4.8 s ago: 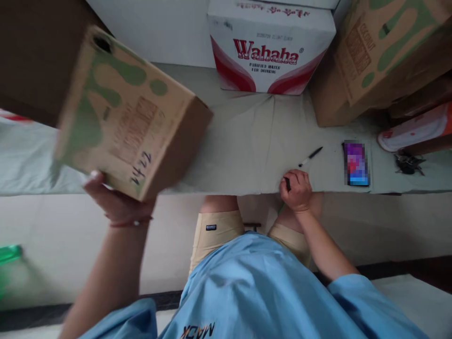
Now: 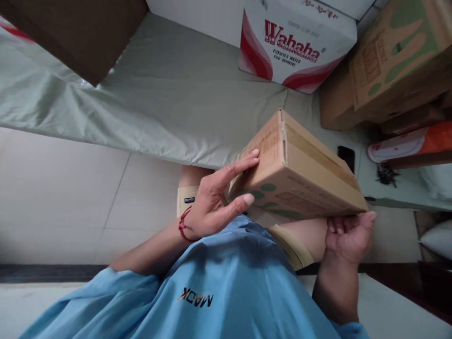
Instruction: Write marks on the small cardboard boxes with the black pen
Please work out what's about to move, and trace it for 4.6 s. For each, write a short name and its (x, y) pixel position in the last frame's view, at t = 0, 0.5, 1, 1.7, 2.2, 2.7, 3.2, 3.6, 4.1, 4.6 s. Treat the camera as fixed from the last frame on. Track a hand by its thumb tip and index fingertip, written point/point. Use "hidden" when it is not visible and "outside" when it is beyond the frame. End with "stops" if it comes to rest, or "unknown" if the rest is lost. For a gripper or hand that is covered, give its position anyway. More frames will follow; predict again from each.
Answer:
small coconut-print cardboard box: (297, 169) (282, 166) (298, 159) (270, 156) (252, 159) (246, 154) (247, 158) stops
black pen: hidden hidden hidden hidden (311, 149) (311, 149) (309, 147) (340, 138) (325, 132) (322, 131)
left hand: (256, 196)/(260, 161) (196, 143)/(220, 154) (235, 191)/(222, 164) (231, 203)/(242, 206) (212, 193)/(201, 178) (289, 178)/(292, 158) (284, 198)/(292, 158) stops
right hand: (377, 214)/(348, 214) (310, 219)/(334, 205) (377, 235)/(338, 198) (327, 196)/(299, 188) (297, 191)/(287, 187) (312, 159)/(310, 148) (313, 158)/(316, 156) (339, 136)/(335, 138) (303, 133)/(304, 136) (304, 133)/(302, 136)

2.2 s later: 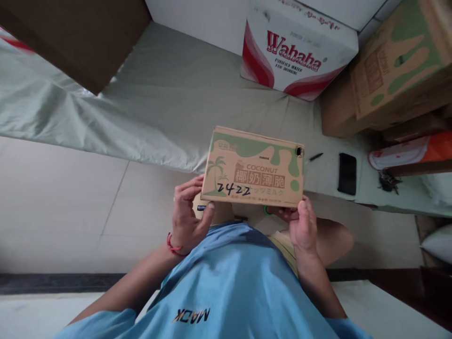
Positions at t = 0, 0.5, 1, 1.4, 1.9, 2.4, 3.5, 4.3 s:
black pen: (313, 158) (313, 158) (311, 156) (345, 153) (330, 149) (327, 147) (334, 154) (336, 158)
left hand: (214, 205)/(203, 191) (293, 191)/(295, 170) (287, 210)/(294, 169) stops
right hand: (300, 202)/(289, 197) (314, 168)/(312, 155) (315, 166)/(317, 164) (342, 149)/(338, 149) (306, 145)/(307, 148) (307, 145)/(305, 147) (313, 149)/(311, 155) (317, 151)/(314, 156)

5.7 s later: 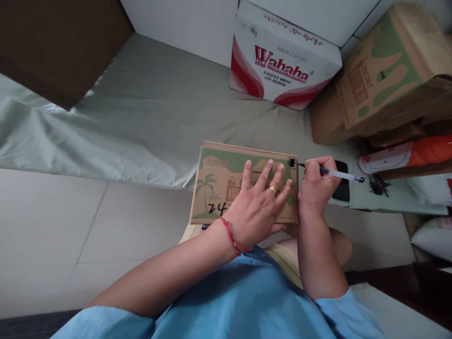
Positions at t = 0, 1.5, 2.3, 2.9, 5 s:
small coconut-print cardboard box: (245, 184) (247, 184) (245, 178) (243, 178) (253, 176)
black pen: (331, 172) (311, 166) stops
black smartphone: (341, 183) (338, 181) (312, 188) (297, 183) (357, 183)
left hand: (285, 225)/(292, 183) (272, 215)/(272, 194) (275, 208)/(275, 188) (276, 207)/(276, 189) unknown
right hand: (311, 164)/(309, 169) (327, 179)/(348, 184) (292, 193)/(319, 183) (280, 185)/(306, 179) (292, 182)/(286, 164)

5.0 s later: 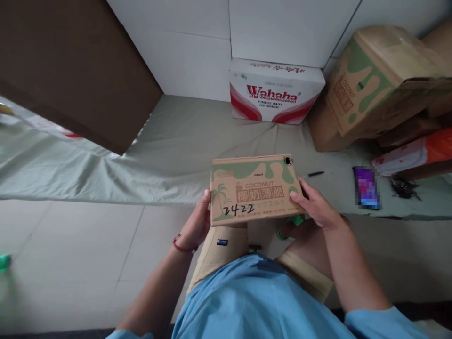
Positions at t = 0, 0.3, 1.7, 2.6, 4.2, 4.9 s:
small coconut-print cardboard box: (256, 189) (252, 208) hidden (320, 132) (246, 182) (269, 191)
right hand: (291, 192)/(287, 175) (293, 207)/(290, 186) (288, 220)/(283, 218) (290, 230)/(286, 227) (289, 171)/(274, 174) (321, 203)/(309, 192)

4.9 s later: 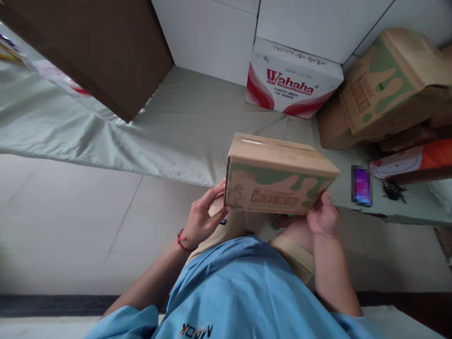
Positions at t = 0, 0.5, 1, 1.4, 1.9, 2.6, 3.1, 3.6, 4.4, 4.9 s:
small coconut-print cardboard box: (279, 175) (291, 181) (263, 160) (253, 163) (274, 172) (285, 162) (266, 174) (269, 185) (265, 162) (268, 162)
black pen: (318, 170) (318, 170) (318, 170) (318, 170) (318, 170) (318, 170) (318, 170) hidden hidden (334, 171)
left hand: (230, 208)/(229, 187) (252, 243)/(257, 208) (211, 184)/(205, 173) (183, 180)/(199, 169) (203, 186)/(219, 154) (265, 205)/(266, 172) (231, 170)/(220, 149) (224, 166)/(220, 155) (231, 186)/(220, 159) (239, 188)/(223, 160)
right hand: (326, 191)/(314, 181) (340, 197)/(328, 186) (295, 234)/(306, 190) (285, 206)/(293, 181) (314, 201)/(312, 187) (331, 199)/(321, 191) (316, 211)/(314, 192) unknown

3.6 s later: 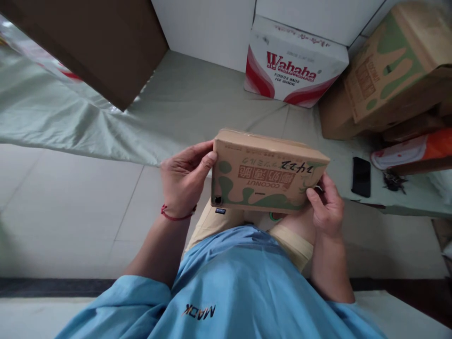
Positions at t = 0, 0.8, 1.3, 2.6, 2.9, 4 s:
small coconut-print cardboard box: (267, 172) (264, 151) (267, 151) (266, 146) stops
black pen: hidden hidden (334, 161) (254, 143) (252, 142) (255, 136)
left hand: (220, 152)/(217, 142) (229, 175)/(218, 148) (237, 177)/(221, 149) (245, 167)/(229, 144) stops

